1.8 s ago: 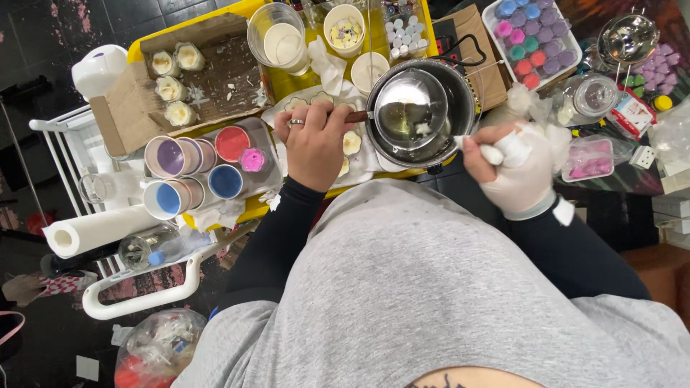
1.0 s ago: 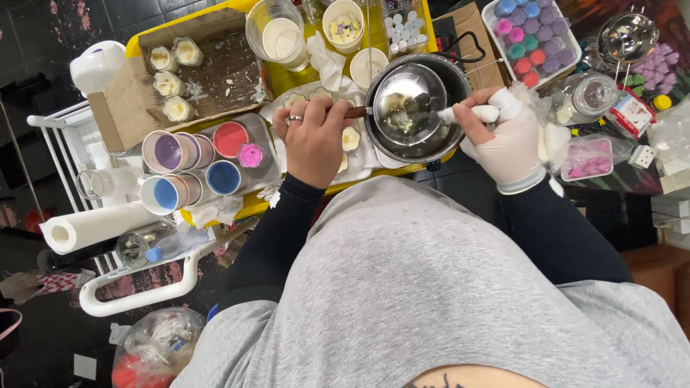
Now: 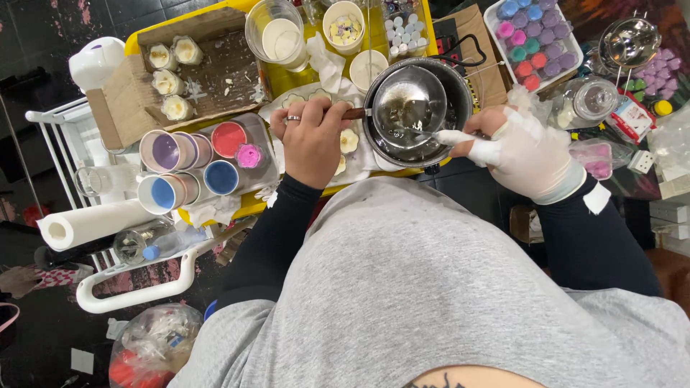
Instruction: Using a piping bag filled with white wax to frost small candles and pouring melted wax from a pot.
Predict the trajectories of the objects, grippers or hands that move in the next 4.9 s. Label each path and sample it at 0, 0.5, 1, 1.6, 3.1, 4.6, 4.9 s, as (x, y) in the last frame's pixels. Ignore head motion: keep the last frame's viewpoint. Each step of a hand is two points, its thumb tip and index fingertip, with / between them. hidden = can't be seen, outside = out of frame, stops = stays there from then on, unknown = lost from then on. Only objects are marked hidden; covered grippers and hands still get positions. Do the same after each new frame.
white-handled metal spoon: (453, 137) (450, 145) (452, 134) (451, 118) (451, 133) (465, 106) (459, 106)
right hand: (466, 153)/(452, 147) (457, 179)/(440, 155) (460, 141)/(462, 131) (456, 129)/(460, 122) (455, 143)/(461, 134) (474, 87)/(481, 87) (473, 89)/(479, 91)

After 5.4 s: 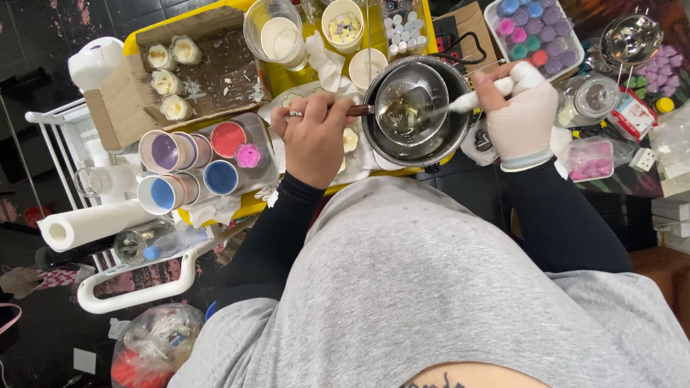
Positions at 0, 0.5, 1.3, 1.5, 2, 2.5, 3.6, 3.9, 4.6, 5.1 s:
white-handled metal spoon: (464, 102) (464, 104) (454, 128) (456, 142) (442, 163) (448, 141) (473, 100) (494, 95) (332, 77) (315, 60)
small steel melting pot with wooden handle: (412, 103) (410, 103) (407, 105) (408, 105) (410, 106) (410, 104) (413, 111) (455, 56) stops
left hand: (352, 114)/(348, 105) (351, 114)/(347, 105) (347, 115)/(345, 106) (346, 117)/(345, 105) (348, 118)/(347, 105) (348, 116)/(346, 105) (350, 123)/(350, 103) (345, 131)/(333, 90) (111, 110)/(93, 96) (203, 104)/(185, 88)
right hand: (478, 77)/(484, 84) (475, 76)/(481, 79) (487, 138)/(456, 128) (477, 160)/(456, 145) (445, 186)/(439, 171) (456, 161)/(452, 148) (509, 82)/(502, 86) (535, 79)/(527, 86) (339, 70)/(344, 69) (302, 56)/(312, 53)

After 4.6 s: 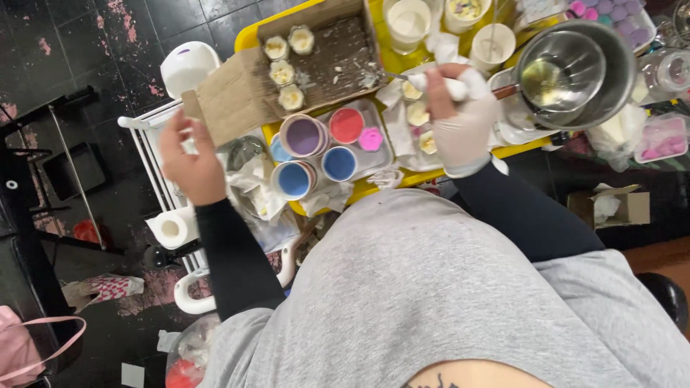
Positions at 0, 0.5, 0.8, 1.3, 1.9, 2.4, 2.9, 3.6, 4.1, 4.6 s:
white-handled metal spoon: (423, 82) (387, 66) (384, 70) (407, 74) (393, 79) (365, 102) (365, 101) (367, 83) (335, 98) (359, 92)
left hand: (199, 120)/(183, 107) (264, 112)/(247, 97) (282, 109)/(254, 83) (283, 110)/(255, 83) (282, 110)/(253, 85) (283, 111)/(253, 84) (284, 112)/(254, 85) (283, 112)/(253, 86) stops
right hand: (434, 74)/(433, 73) (375, 63)/(383, 60) (369, 70)/(379, 68) (393, 64)/(397, 72) (378, 69)/(385, 73) (347, 100)/(356, 100) (352, 96)/(358, 96) (353, 80)/(361, 82) (324, 95)/(333, 98) (343, 90)/(350, 95)

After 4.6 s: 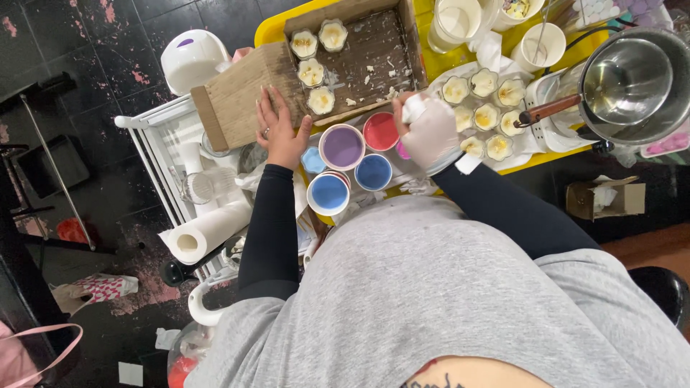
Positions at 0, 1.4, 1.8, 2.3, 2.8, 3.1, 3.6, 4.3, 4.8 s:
white-handled metal spoon: (410, 106) (414, 97) (445, 80) (428, 85) (413, 86) (383, 92) (415, 87) (414, 83) (423, 79)
left hand: (312, 118)/(275, 90) (326, 135)/(267, 90) (325, 134)/(267, 90) (324, 133)/(266, 91) stops
right hand: (393, 103)/(399, 108) (400, 89)/(407, 93) (436, 69)/(441, 78) (438, 64)/(435, 72) (417, 86)/(421, 82) (382, 96)/(388, 89) (409, 94)/(417, 86) (413, 90)/(420, 82) (420, 85)/(428, 77)

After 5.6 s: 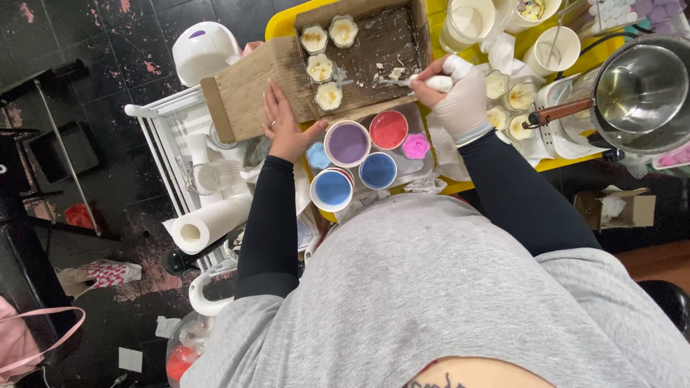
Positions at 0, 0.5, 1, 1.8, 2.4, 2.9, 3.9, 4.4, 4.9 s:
white-handled metal spoon: (417, 82) (428, 77) (431, 75) (442, 63) (447, 72) (450, 63) (436, 80) (439, 70) (462, 72)
left hand: (329, 125)/(270, 84) (329, 125)/(270, 85) (329, 125)/(270, 84) (328, 125)/(270, 85) (327, 124)/(270, 85) (326, 124)/(269, 84) (327, 125)/(266, 85) (326, 124)/(265, 85) (310, 110)/(259, 83)
right hand: (410, 85)/(420, 81) (423, 80)/(430, 75) (430, 76)/(439, 73) (433, 56)/(444, 58) (455, 57)/(465, 70) (443, 62)/(459, 60) (442, 63)/(448, 70) (453, 52)/(458, 65) (495, 57)/(494, 71)

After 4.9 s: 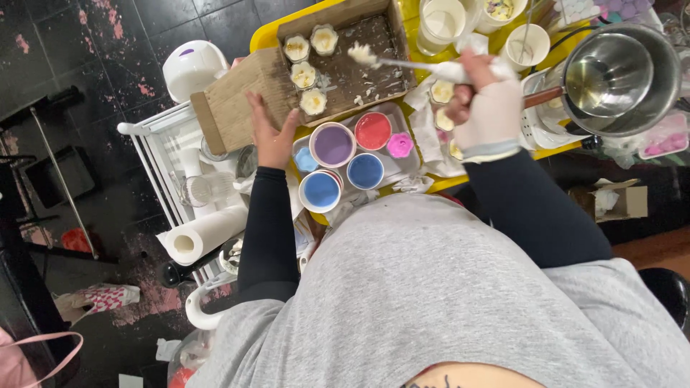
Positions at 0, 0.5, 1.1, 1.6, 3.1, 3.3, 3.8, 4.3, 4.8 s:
white-handled metal spoon: (442, 69) (681, 97) (624, 117) (629, 115) (631, 135) (630, 134) (649, 107) (655, 104) (675, 107)
small steel melting pot with wooden handle: (608, 73) (608, 73) (608, 73) (583, 102) (589, 98) (590, 98) (591, 99) (587, 98) (583, 102)
left hand: (300, 115)/(248, 92) (277, 110)/(217, 78) (513, 141)/(514, 101) (507, 135)/(508, 108) (508, 129)/(513, 108) stops
right hand: (472, 52)/(473, 66) outside (626, 121)/(634, 118) (640, 115)/(642, 112) (641, 153)/(637, 147) (640, 154)/(636, 147) (671, 105)/(671, 105) (680, 92)/(679, 97) outside

